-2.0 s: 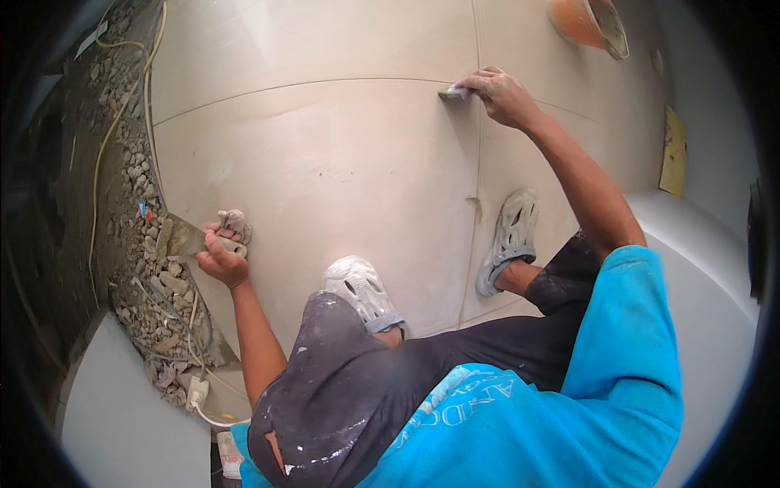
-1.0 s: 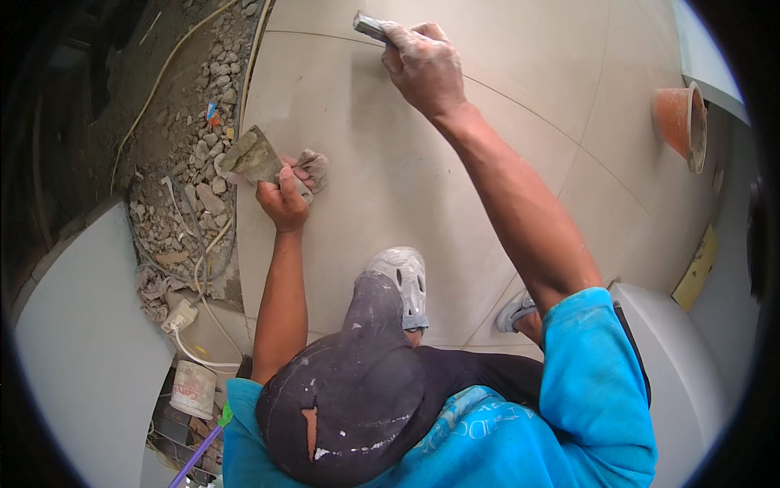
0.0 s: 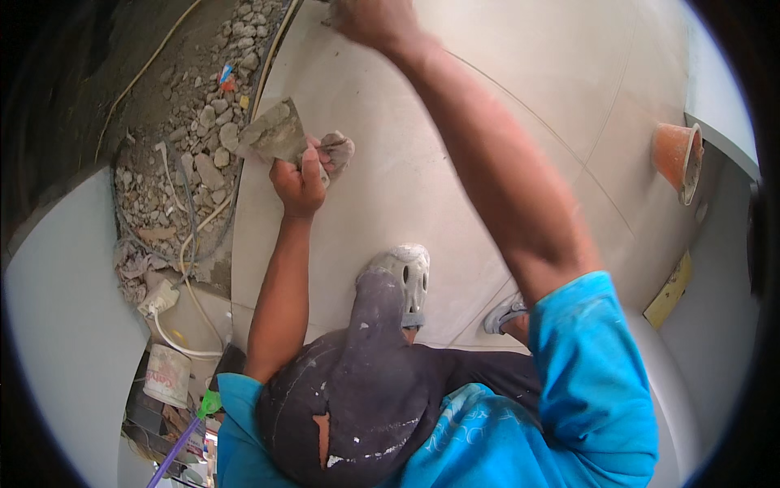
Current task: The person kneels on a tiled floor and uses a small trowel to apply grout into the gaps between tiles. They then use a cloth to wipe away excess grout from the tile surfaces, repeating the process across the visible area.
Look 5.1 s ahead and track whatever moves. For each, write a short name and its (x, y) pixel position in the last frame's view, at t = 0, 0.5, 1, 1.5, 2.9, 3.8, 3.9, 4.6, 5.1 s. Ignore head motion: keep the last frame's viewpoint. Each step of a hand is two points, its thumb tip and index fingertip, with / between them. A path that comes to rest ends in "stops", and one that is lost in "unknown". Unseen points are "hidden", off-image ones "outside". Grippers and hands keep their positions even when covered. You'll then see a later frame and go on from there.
flat rectangular grout spreader: (484, 64) (498, 99) (469, 48) (534, 86) (535, 126) (419, 147) (356, 154) (128, 207) (106, 205)
wooden-handled putty knife: (282, 139) (278, 137) (276, 136) (279, 138) (272, 134) (328, 190) (286, 219) (160, 291) (142, 290)
dirty wiping cloth: (335, 151) (330, 150) (329, 152) (329, 152) (325, 150) (352, 169) (282, 183) (288, 153) (451, 231)
left hand: (302, 153)/(310, 150) (304, 147)/(312, 147) (302, 148)/(311, 143) (304, 149)/(312, 146) (299, 142)/(308, 141) (395, 190)/(368, 199) (344, 201)/(320, 215) (157, 246)/(160, 237) (140, 243)/(136, 235)
right hand: (329, 3)/(315, 3) (514, 89)/(500, 86) (482, 80)/(478, 56) (526, 95)/(533, 92) (561, 127)/(540, 122) (438, 177)/(437, 154) (393, 183)/(395, 160) (319, 164)/(309, 151) (484, 193)/(469, 179)

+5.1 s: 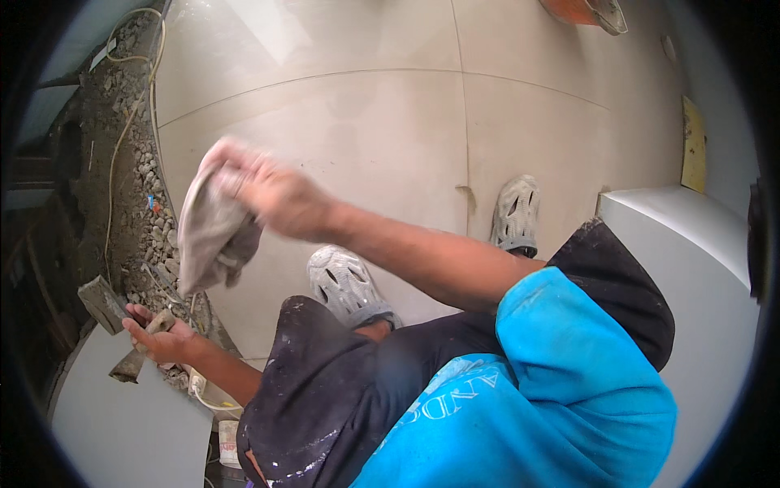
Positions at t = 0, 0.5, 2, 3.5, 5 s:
flat rectangular grout spreader: (104, 304) (124, 252) (170, 244) (177, 252) (265, 460)
wooden-handled putty knife: (139, 350) (144, 309) (172, 295) (176, 300) (338, 473)
dirty wiping cloth: (217, 226) (399, 113) (290, 101) (387, 62) (388, 72)
left hand: (125, 319)/(130, 319) (142, 277)/(146, 281) (178, 268)/(181, 279) (182, 279)/(182, 290) (309, 473)/(300, 452)
right hand: (221, 184)/(205, 183) (420, 88)/(430, 75) (302, 120)/(277, 103) (405, 78)/(375, 60) (409, 61)/(389, 80)

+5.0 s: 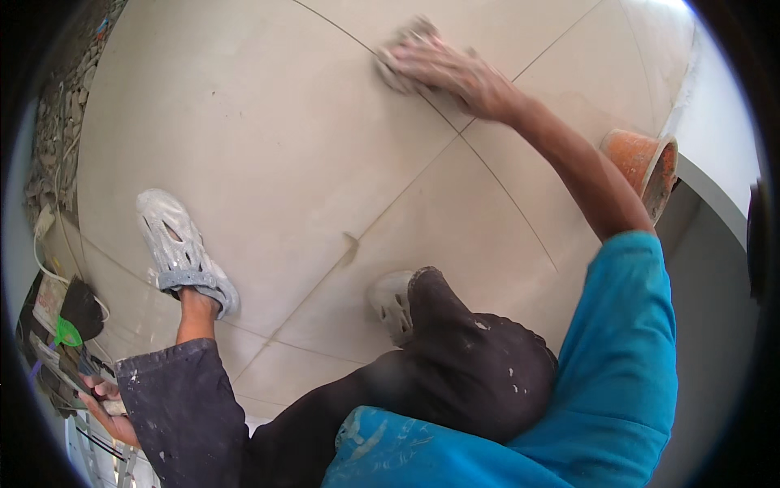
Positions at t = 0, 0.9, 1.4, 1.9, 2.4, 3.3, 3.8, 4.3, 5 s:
flat rectangular grout spreader: (58, 366) (49, 343) (57, 339) (60, 310) (167, 427) (191, 436) (174, 437) (174, 442) (165, 430)
wooden-handled putty knife: (107, 405) (101, 396) (109, 401) (86, 394) (185, 459) (216, 462) (198, 469) (199, 469) (189, 462)
dirty wiping cloth: (407, 56) (479, 95) (522, 207) (494, 173) (450, 126) (475, 184) (487, 202) (382, 158) (251, 219)
left hand: (87, 395)/(83, 368) (68, 344)/(67, 317) (77, 351)/(76, 328) (82, 364)/(82, 354) (184, 443)/(180, 439) (207, 453)/(204, 449) (190, 462)/(179, 450) (192, 461)/(178, 447) (184, 451)/(173, 439)
right hand: (440, 69)/(397, 65) (495, 110)/(470, 100) (526, 226)/(514, 211) outside (456, 126)/(454, 103) (472, 209)/(480, 180) (497, 218)/(489, 200) (383, 185)/(365, 157) (282, 244)/(245, 243)

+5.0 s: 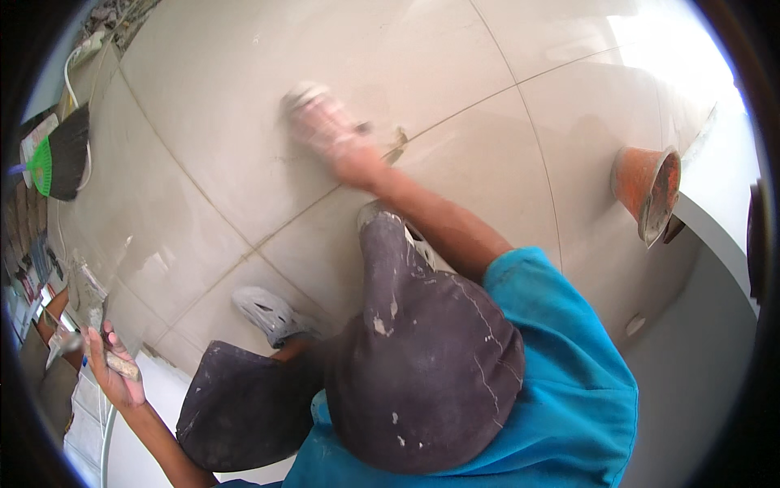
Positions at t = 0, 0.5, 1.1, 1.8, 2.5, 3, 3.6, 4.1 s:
flat rectangular grout spreader: (89, 296) (109, 296) (126, 287) (128, 282) (112, 273) (80, 247) (101, 115) hidden
wooden-handled putty knife: (91, 351) (103, 350) (113, 339) (86, 313) (109, 333) (82, 309) (75, 159) (79, 51)
dirty wiping cloth: (312, 112) (467, 151) (542, 207) (525, 231) (511, 199) (527, 211) (532, 106) outside
left hand: (93, 333)/(90, 316) (106, 330)/(102, 325) (116, 317)/(108, 323) (113, 311)/(104, 315) (105, 312)/(100, 312) (76, 280)/(75, 279) (83, 143)/(84, 141) (82, 41)/(98, 21)
right hand: (324, 151)/(296, 129) (485, 163)/(503, 136) (554, 219)/(551, 210) (530, 222)/(526, 216) (501, 206)/(535, 187) (522, 215)/(553, 207) (500, 100)/(538, 90) outside

